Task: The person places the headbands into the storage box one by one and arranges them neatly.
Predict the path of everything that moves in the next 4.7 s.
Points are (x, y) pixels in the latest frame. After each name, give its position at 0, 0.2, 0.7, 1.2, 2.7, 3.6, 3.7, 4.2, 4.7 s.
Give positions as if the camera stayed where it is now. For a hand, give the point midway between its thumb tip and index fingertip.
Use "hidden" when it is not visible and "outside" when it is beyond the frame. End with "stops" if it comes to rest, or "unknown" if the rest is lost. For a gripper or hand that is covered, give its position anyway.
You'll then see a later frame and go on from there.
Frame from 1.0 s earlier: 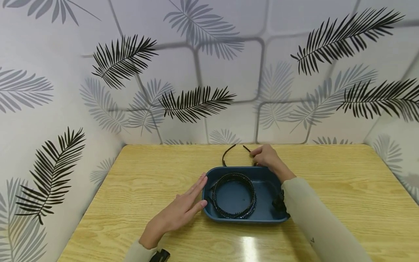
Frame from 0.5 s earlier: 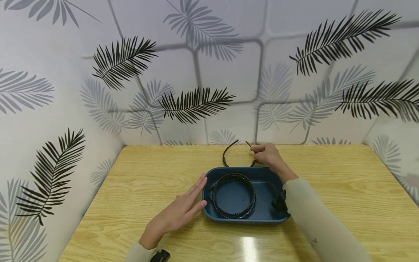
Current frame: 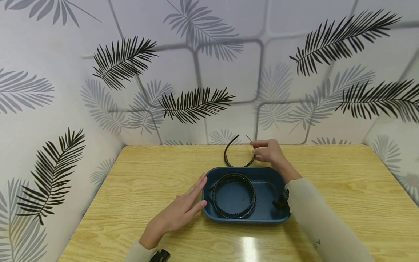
black toothed headband: (240, 152) (239, 149) (240, 142) (242, 143) (246, 163) (242, 171) (242, 172) (238, 179) (235, 185)
right hand: (250, 146) (250, 143) (252, 138) (256, 137) (260, 159) (256, 165) (256, 166) (253, 171) (250, 175)

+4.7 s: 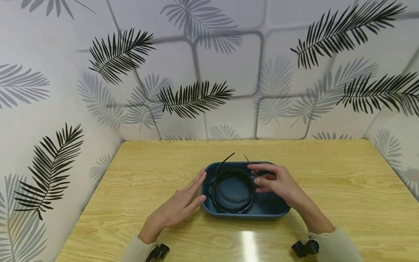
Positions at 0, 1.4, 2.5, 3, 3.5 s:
black toothed headband: (234, 180) (233, 186) (232, 187) (232, 189) (231, 190)
right hand: (249, 171) (247, 175) (246, 180) (246, 184) (245, 185)

